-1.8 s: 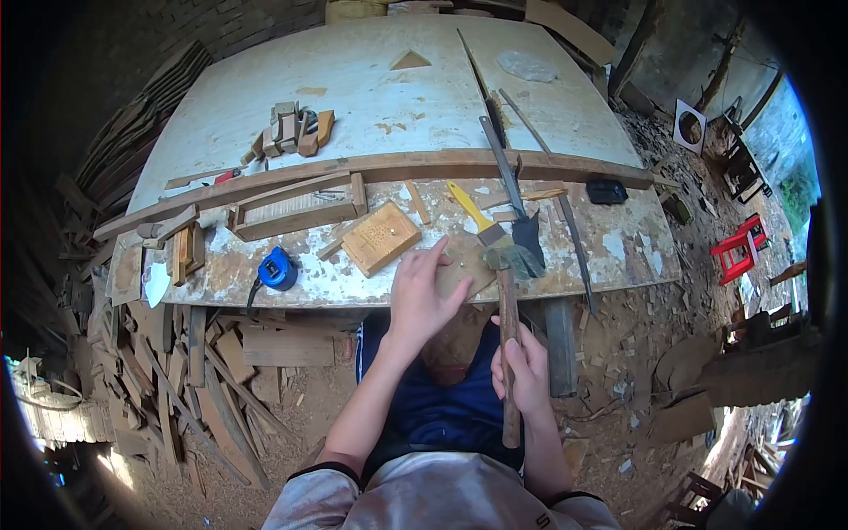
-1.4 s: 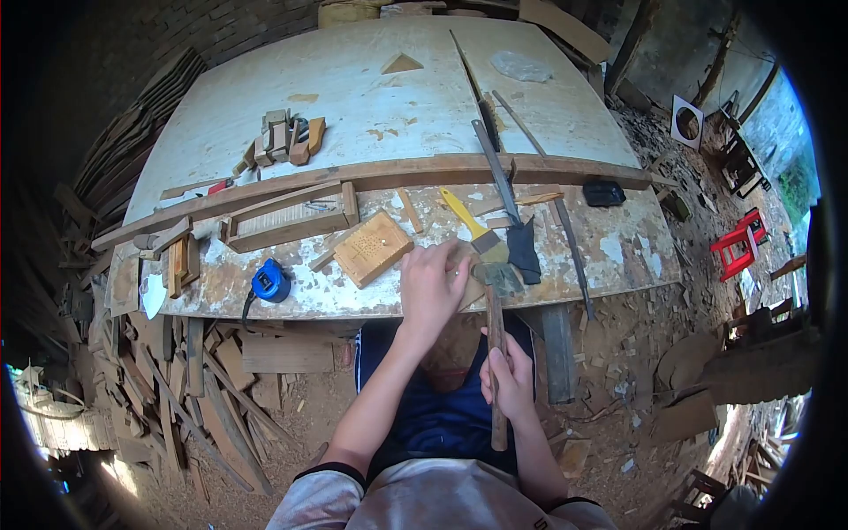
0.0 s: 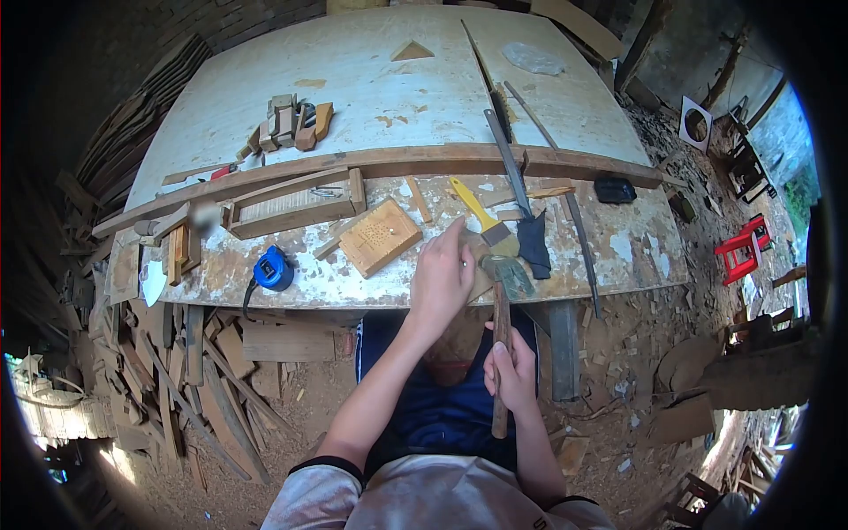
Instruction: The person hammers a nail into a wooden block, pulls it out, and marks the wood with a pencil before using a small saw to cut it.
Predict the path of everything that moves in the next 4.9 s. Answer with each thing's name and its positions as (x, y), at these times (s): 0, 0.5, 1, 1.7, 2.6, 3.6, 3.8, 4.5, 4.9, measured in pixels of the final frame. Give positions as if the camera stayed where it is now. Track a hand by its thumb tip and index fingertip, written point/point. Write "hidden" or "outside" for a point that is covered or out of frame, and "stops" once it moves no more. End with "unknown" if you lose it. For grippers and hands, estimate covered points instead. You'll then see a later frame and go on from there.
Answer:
claw hammer with wooden handle: (502, 335) (524, 349) (543, 300) (553, 273) (560, 270) (555, 274) (564, 262) (568, 268) (571, 271)
thin flat wooden board: (472, 268) (470, 266) (470, 271) (463, 280) (468, 282) (465, 284) (468, 283) (468, 280) (472, 289)
left hand: (468, 248)/(461, 220) (478, 279)/(461, 243) (473, 308)/(452, 230) (471, 309)/(445, 235) (473, 308)/(448, 224) (472, 308)/(450, 235) (471, 308)/(448, 237) (473, 306)/(462, 241) (467, 286)/(462, 259)
right hand: (496, 341)/(486, 326) (515, 360)/(518, 334) (510, 292)/(519, 274) (467, 283)/(480, 256) (478, 270)/(503, 263) (473, 275)/(492, 257) (474, 274)/(501, 263) (489, 265)/(513, 257) (488, 272)/(512, 262)

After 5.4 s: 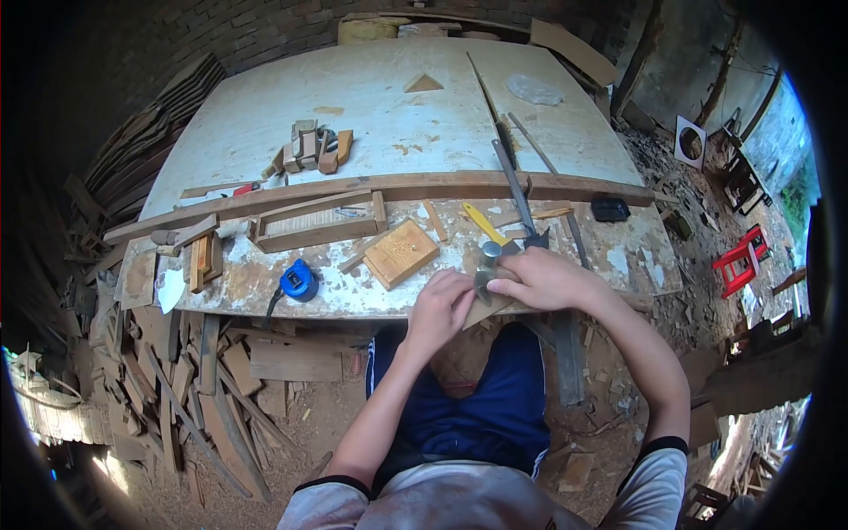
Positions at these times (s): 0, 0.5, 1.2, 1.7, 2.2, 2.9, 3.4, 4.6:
claw hammer with wooden handle: (562, 284) (549, 319) (542, 339) (548, 337) (549, 347) (554, 377) (584, 343) (544, 370)
small metal nail: hidden hidden hidden hidden hidden (479, 382) (542, 433) (505, 365)
left hand: (473, 293)/(472, 287) (468, 292)/(470, 283) (471, 297)/(472, 293) (473, 301)/(469, 299) (477, 315)/(469, 313) (471, 382)/(471, 380) (530, 437)/(536, 430) (499, 367)/(507, 366)
right hand: (490, 285)/(511, 279) (498, 271)/(503, 297) (512, 283)/(498, 305) (511, 287)/(496, 312) (512, 298)/(499, 326) (545, 334)/(520, 346) (627, 307)/(606, 277) (512, 366)/(514, 358)

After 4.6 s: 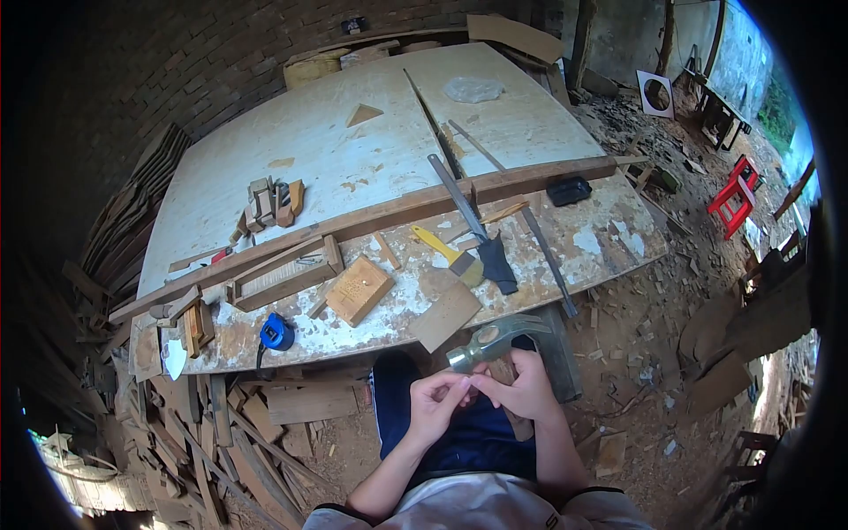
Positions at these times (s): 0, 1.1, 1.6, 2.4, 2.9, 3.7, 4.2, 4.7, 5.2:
claw hammer with wooden handle: (507, 379) (496, 386) (499, 384) (510, 380) (503, 382) (499, 385) (487, 378) (465, 366) (462, 362)
thin flat wooden board: (445, 315) (445, 315) (445, 315) (445, 315) (432, 296) (431, 306) stops
small metal nail: (470, 379) (463, 365) (463, 361) hidden hidden (431, 291) (427, 294) stops
left hand: (464, 382)/(473, 380) (464, 370)/(457, 365) (460, 365)/(455, 362) (433, 333)/(430, 331) (420, 290)/(420, 282) (426, 296)/(425, 289) (425, 298)/(420, 279) (423, 300)/(416, 275) (422, 300)/(414, 275)
right hand: (472, 380)/(475, 372) (464, 368)/(464, 366) (468, 366)/(467, 365) (487, 353)/(486, 356) (489, 350)/(481, 345) (488, 351)/(476, 331) (478, 346)/(464, 319) (444, 328)/(439, 293) (441, 331)/(439, 295)

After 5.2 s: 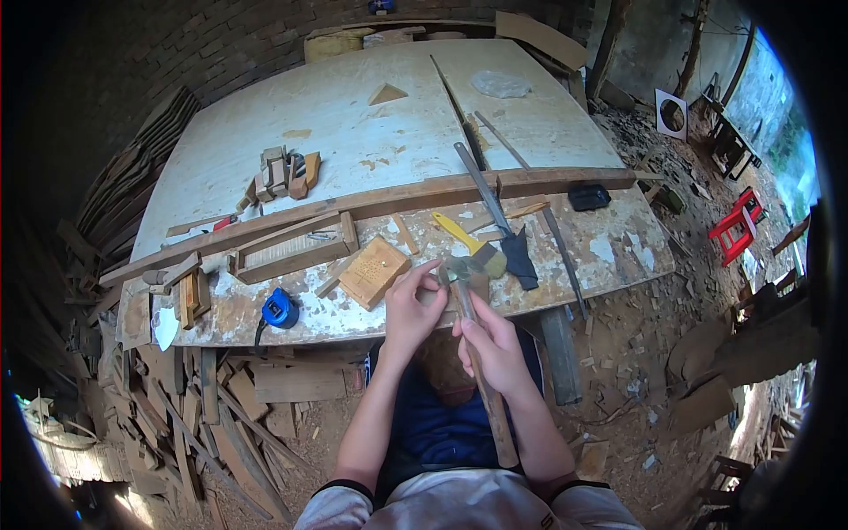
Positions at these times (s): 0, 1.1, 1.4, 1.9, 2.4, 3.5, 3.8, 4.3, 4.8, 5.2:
left hand: (441, 289)/(437, 262) (441, 289)/(436, 259) (442, 290)/(435, 257) (443, 290)/(435, 256) (442, 289)/(434, 255) (442, 293)/(439, 262) (444, 294)/(439, 262) (445, 295)/(438, 258) (448, 299)/(436, 265) (475, 355)/(471, 321)
right hand: (464, 323)/(462, 285) (469, 321)/(470, 283) (468, 322)/(468, 282) (471, 316)/(470, 280) (467, 317)/(466, 281) (472, 321)/(474, 284) (463, 323)/(465, 287) (460, 326)/(463, 289) (476, 326)/(479, 290) (487, 324)/(491, 288)

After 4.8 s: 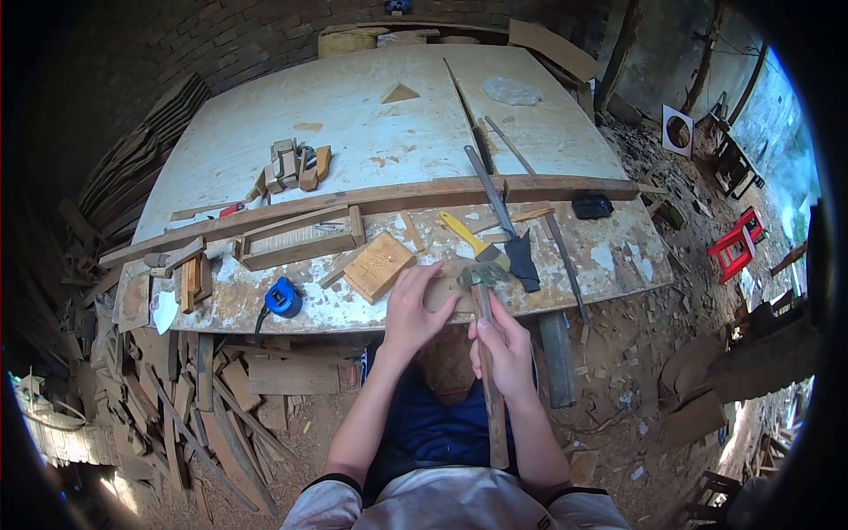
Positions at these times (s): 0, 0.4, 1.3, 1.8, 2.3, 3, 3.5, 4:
claw hammer with wooden handle: (489, 358) (497, 358) (490, 345) (480, 342) (483, 353) (487, 354) (494, 347) (477, 349)
left hand: (452, 296)/(442, 262) (476, 353)/(474, 318) (487, 316)/(503, 289) (473, 316)/(493, 296) (475, 313)/(497, 285) (487, 319)/(495, 287) (503, 328)/(505, 298) (497, 325)/(503, 294)

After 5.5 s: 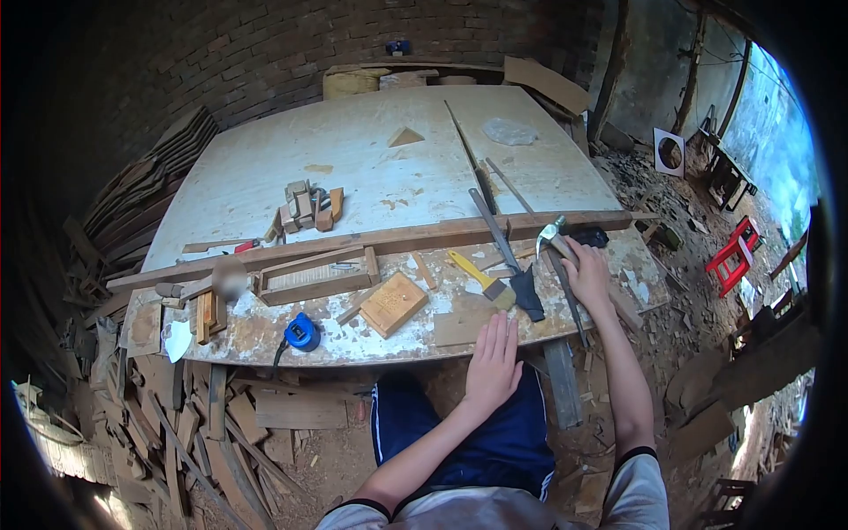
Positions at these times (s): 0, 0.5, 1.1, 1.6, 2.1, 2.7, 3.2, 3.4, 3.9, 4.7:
right hand: (567, 261)/(570, 238) (486, 300)/(495, 298) (456, 315)/(475, 321) (457, 322)/(470, 329) (460, 330)/(470, 333) (458, 314)/(467, 324) (465, 316)/(472, 321) (511, 300)/(514, 304) (567, 298)/(570, 296) (460, 318)/(460, 297)

